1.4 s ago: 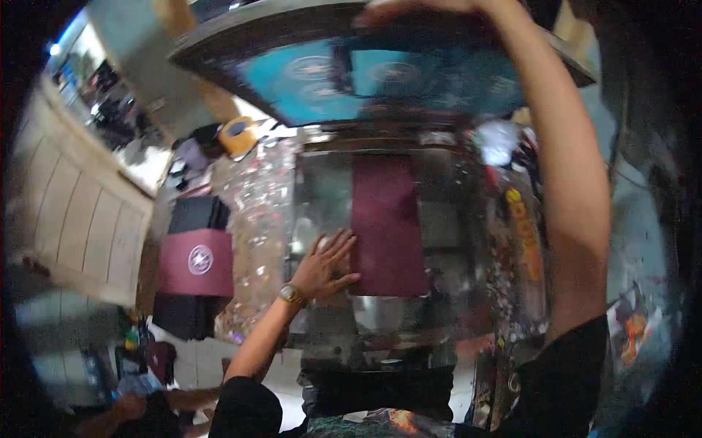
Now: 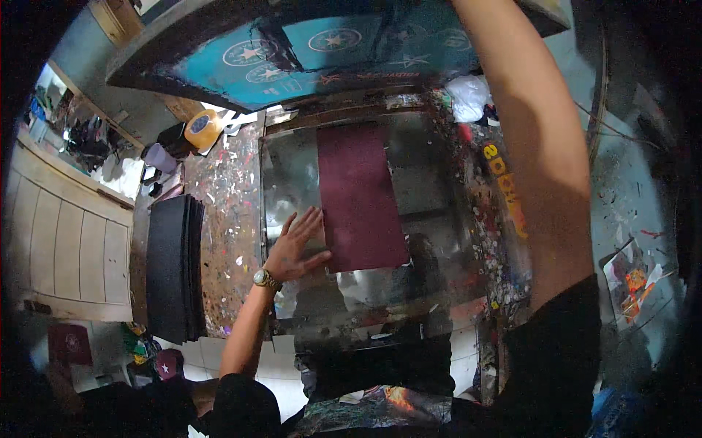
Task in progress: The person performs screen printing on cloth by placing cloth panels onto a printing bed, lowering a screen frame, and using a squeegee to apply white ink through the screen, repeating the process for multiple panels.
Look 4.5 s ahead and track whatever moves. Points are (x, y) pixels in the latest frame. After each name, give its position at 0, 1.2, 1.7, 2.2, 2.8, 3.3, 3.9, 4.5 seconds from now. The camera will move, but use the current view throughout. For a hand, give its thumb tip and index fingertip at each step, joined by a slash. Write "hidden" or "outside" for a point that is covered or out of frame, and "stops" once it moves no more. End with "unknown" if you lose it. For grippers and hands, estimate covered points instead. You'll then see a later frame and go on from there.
wooden screen printing frame with blue mesh: (340, 49) (370, 203) stops
small wooden squeegee: hidden (342, 177) (373, 243) (346, 167) (358, 149) (355, 204) (362, 250) (362, 270)
left hand: (330, 256)/(322, 212) (335, 300)/(314, 286) stops
right hand: outside (344, 183)/(345, 166) (375, 247)/(375, 228) (345, 177)/(349, 158) (349, 161)/(367, 149) (356, 212)/(358, 196) (359, 250)/(362, 239) (362, 271)/(367, 262)

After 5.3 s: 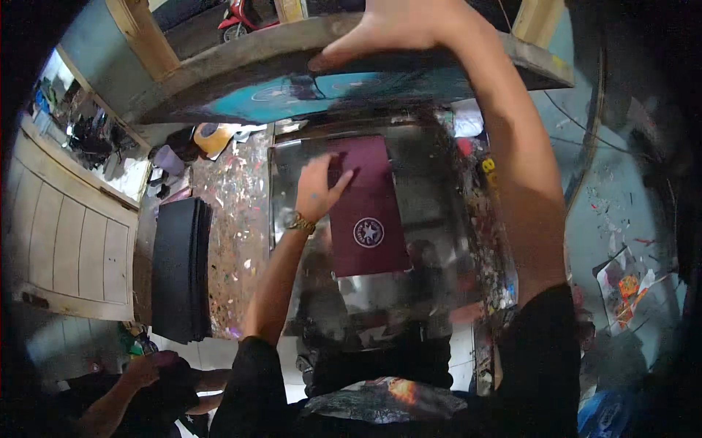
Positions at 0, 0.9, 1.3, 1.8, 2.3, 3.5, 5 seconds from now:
wooden screen printing frame with blue mesh: (356, 85) (334, 62) (338, 66) (362, 68) (379, 205) (378, 210) (351, 82)
small wooden squeegee: hidden outside (372, 42) (372, 161) (369, 263) (364, 226) hidden
maroon cloth panel: (365, 206) (167, 253) (189, 259) (189, 259) (189, 259) hidden hidden
left hand: (351, 173)/(335, 152) (136, 258)/(118, 263) (330, 250)/(317, 213) (346, 259)/(336, 217) (336, 293)/(309, 263) (340, 305)/(321, 294) (349, 167)/(332, 148)
right hand: (338, 67)/outside (369, 9)/outside (329, 18)/outside (330, 20)/outside (375, 263)/(376, 245) (361, 237)/(368, 221) (331, 56)/outside

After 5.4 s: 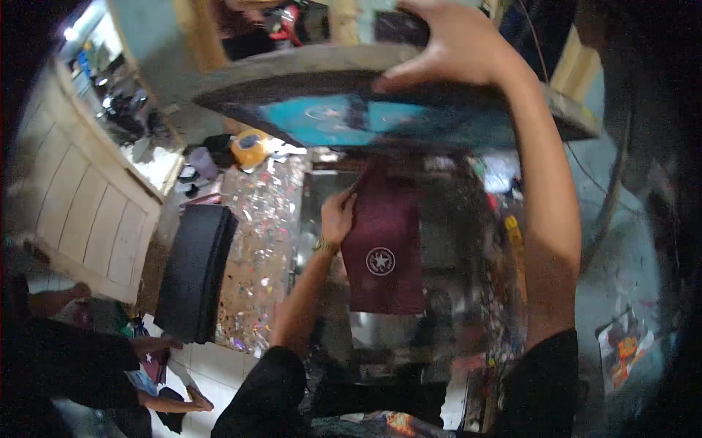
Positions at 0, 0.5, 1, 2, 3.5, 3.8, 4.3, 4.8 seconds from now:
wooden screen printing frame with blue mesh: (389, 112) (405, 108) (416, 117) (407, 238) (401, 254) (398, 256) (403, 257) (376, 121)
small wooden squeegee: (399, 27) (429, 26) (425, 103) (394, 279) (387, 235) (384, 272) (380, 326) (412, 56)
maroon cloth panel: (384, 241) (202, 249) (205, 265) (205, 265) hidden hidden hidden hidden
maroon cloth panel: hidden (388, 254) (401, 252) hidden hidden hidden hidden (370, 256)
left hand: (355, 197)/(350, 185) (155, 253)/(136, 257) (356, 293)/(353, 255) (348, 310)/(319, 266) (350, 335)/(334, 322) (347, 338)/(330, 326) (348, 331)/(330, 316) (385, 199)/(369, 182)
right hand: (395, 85)/(419, 11) (405, 77)/(420, 6) (385, 68)/outside (384, 297)/(401, 248) (387, 246)/(396, 232) (383, 277)/(390, 265) (381, 333)/(391, 312) (419, 120)/(427, 42)

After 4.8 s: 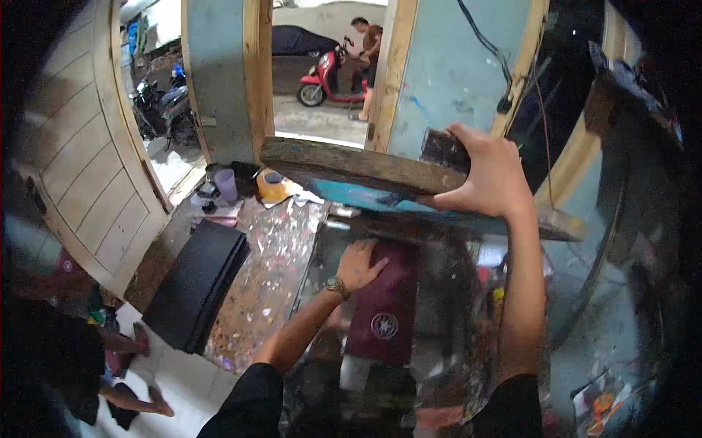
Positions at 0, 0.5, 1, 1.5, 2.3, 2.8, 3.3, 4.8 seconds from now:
wooden screen printing frame with blue mesh: (406, 195) (419, 183) (425, 184) (436, 192) (408, 309) (398, 311) (396, 311) (426, 208)
small wooden squeegee: (443, 148) (445, 131) (448, 120) (426, 219) (380, 349) (378, 331) (381, 303) hidden
maroon cloth panel: (384, 301) (381, 284) (217, 285) (177, 269) stops
left hand: (389, 260)/(378, 243) (345, 248)/(345, 242) (158, 269)/(139, 268) (345, 345)/(351, 307) (332, 366)/(321, 327) (331, 373)/(321, 347) (330, 377)/(321, 358) (383, 268)/(372, 246)
right hand: (439, 200)/(456, 138) (430, 181)/(450, 119) (429, 158)/(450, 97) (426, 151)/(449, 97) (382, 357)/(392, 332) (384, 338)/(387, 321) (379, 309)/(390, 297) (426, 187)/(455, 120)

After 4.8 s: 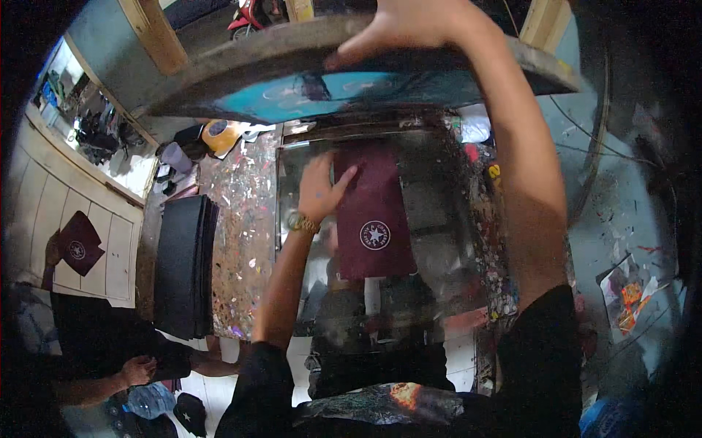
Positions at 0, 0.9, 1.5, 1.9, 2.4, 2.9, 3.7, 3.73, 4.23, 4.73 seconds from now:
wooden screen printing frame with blue mesh: (362, 85) (341, 61) (373, 71) (394, 147) (385, 215) (381, 216) (381, 218) (382, 218) (384, 216) (365, 87)
small wooden squeegee: hidden outside (370, 36) (370, 99) (372, 251) (359, 182) (366, 192) (367, 205) (375, 292) (377, 209)
maroon cloth panel: (372, 210) (179, 252) (206, 249) (206, 249) hidden hidden hidden hidden hidden hidden
maroon cloth panel: hidden (354, 218) (380, 210) (391, 223) hidden hidden hidden hidden hidden (378, 209)
left hand: (354, 172)/(334, 152) (150, 256)/(135, 267) (346, 268)/(340, 226) (335, 268)/(312, 234) (333, 303)/(308, 284) (335, 305)/(313, 289) (337, 306)/(318, 292) (337, 307)/(318, 292) (334, 302)/(313, 289) (364, 172)/(345, 151)
right hand: (349, 59)/outside (355, 6)/outside (336, 13)/outside (352, 159)/(373, 76) (383, 261)/(377, 238) (364, 191)/(367, 174) (372, 203)/(372, 184) (372, 210)/(373, 191) (374, 307)/(379, 278) (365, 76)/outside

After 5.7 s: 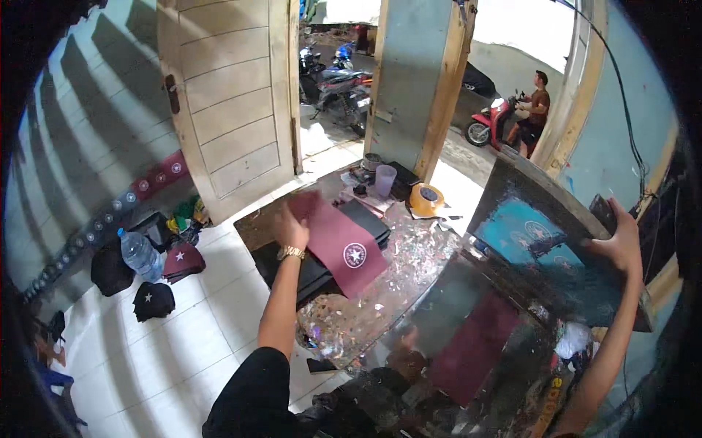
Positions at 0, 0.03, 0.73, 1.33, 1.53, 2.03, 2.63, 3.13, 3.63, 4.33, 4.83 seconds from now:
wooden screen printing frame with blue mesh: (554, 243) (552, 243) (564, 272) (503, 349) (486, 356) (483, 355) (479, 347) (479, 349) (489, 346) (559, 278) (560, 267)
small wooden squeegee: (602, 212) (602, 213) (545, 308) (468, 381) (466, 366) (488, 329) (483, 340) (451, 383) (455, 395) (586, 258) (593, 242)
maroon cloth panel: (475, 348) (475, 348) (491, 349) hidden hidden hidden hidden hidden hidden (477, 348) (478, 344)
left hand: (305, 219)/(285, 204) (310, 219)/(290, 204) (422, 368)/(446, 337) (423, 372)/(440, 334) (406, 382)/(417, 358) (403, 384)/(410, 365) (400, 384)/(403, 367) (401, 385)/(404, 368) (415, 380)/(418, 360) (491, 316)/(489, 297) (493, 304)/(493, 298)
right hand: (591, 244)/(613, 197) (592, 246)/(614, 199) (581, 234)/(610, 192) (462, 385)/(488, 366) (459, 377)/(478, 363) (487, 331)/(500, 324) (476, 350)/(486, 343) (446, 383)/(457, 383) (436, 405)/(464, 390) (563, 294)/(593, 245) (572, 278)/(597, 232)

